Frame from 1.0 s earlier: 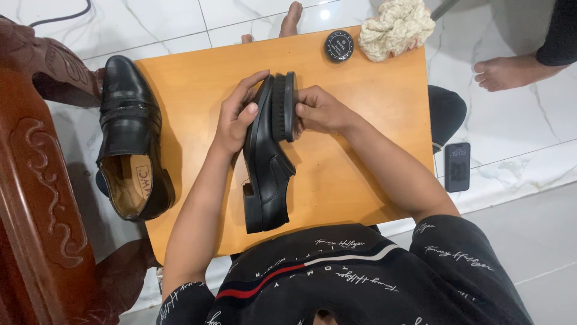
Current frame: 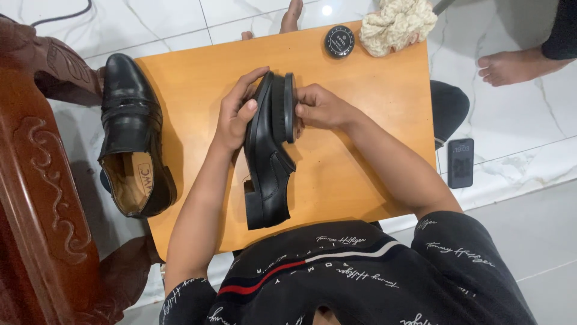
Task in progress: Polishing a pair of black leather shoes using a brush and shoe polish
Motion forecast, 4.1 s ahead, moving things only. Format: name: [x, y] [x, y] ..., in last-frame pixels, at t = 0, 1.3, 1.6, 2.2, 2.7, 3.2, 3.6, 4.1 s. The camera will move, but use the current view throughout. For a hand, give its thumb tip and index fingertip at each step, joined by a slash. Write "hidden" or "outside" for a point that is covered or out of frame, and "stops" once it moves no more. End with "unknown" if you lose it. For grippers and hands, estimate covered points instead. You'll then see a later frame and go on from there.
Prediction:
black shoe brush: [284, 107] [284, 107] [285, 108] [284, 101] [290, 80] [287, 82] [284, 82] [286, 77]
left hand: [253, 100]/[264, 69] [252, 100]/[264, 69] [254, 101]/[265, 70] [252, 101]/[251, 88] [251, 112]/[258, 84] stops
right hand: [293, 111]/[287, 118] [292, 109]/[286, 118] [294, 111]/[286, 119] [286, 120]/[301, 103] [282, 100]/[304, 56] [284, 97]/[295, 62] [283, 97]/[292, 63] [286, 91]/[296, 58]

